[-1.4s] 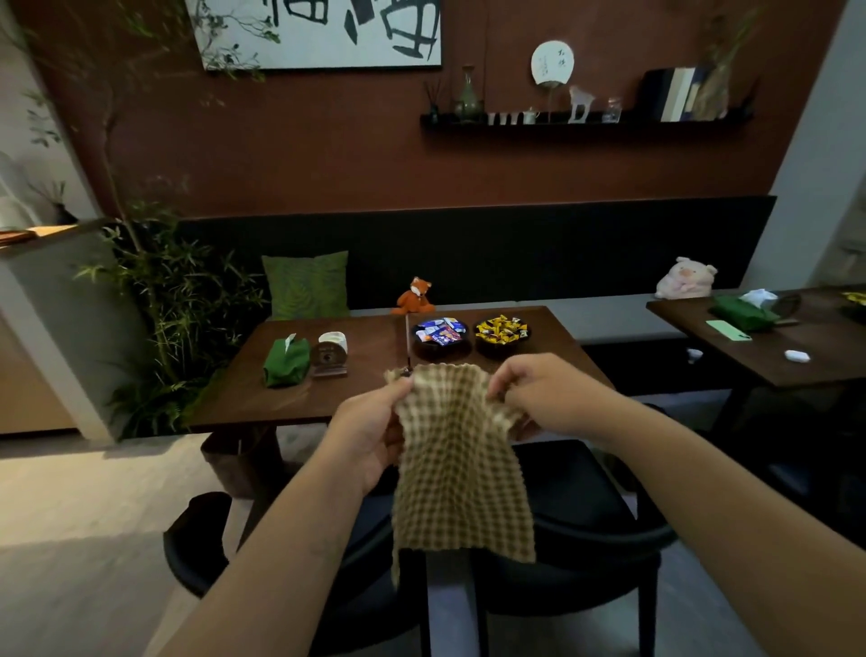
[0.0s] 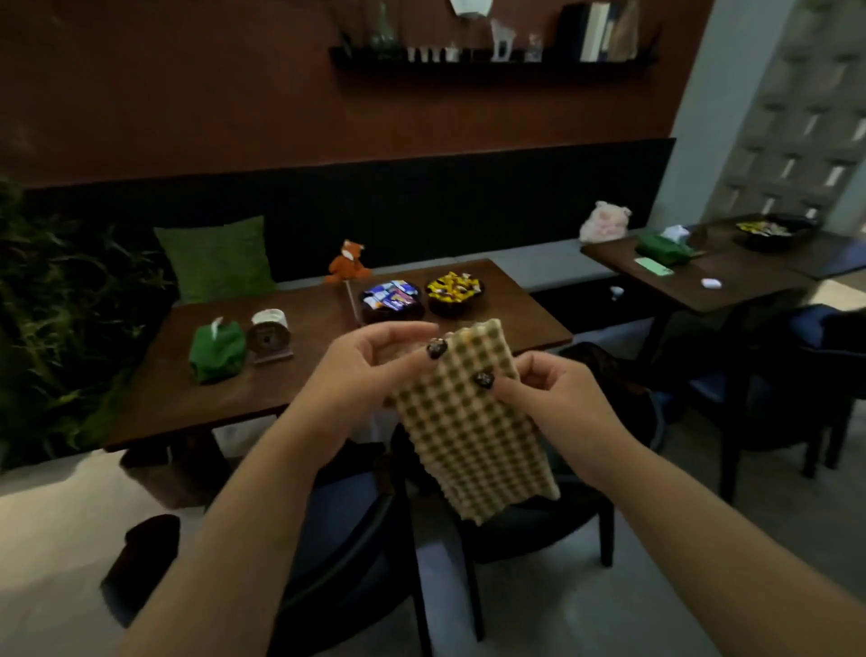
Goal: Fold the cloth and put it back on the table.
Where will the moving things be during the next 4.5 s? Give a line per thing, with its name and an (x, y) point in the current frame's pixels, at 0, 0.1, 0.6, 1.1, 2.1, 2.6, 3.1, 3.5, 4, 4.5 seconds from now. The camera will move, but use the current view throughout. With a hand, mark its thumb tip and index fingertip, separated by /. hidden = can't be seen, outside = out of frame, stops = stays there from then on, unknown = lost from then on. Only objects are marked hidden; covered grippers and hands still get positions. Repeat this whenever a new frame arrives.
green and beige checkered cloth: (474, 423) (506, 421) (684, 304) (821, 262) outside outside outside outside outside outside
left hand: (441, 355)/(442, 330) (503, 361)/(491, 342) (688, 217)/(677, 221) (756, 214)/(751, 227) outside outside outside outside outside (842, 238)/(842, 240)
right hand: (482, 382)/(491, 388) (501, 375)/(511, 383) (718, 363)/(696, 355) outside outside outside outside outside outside outside

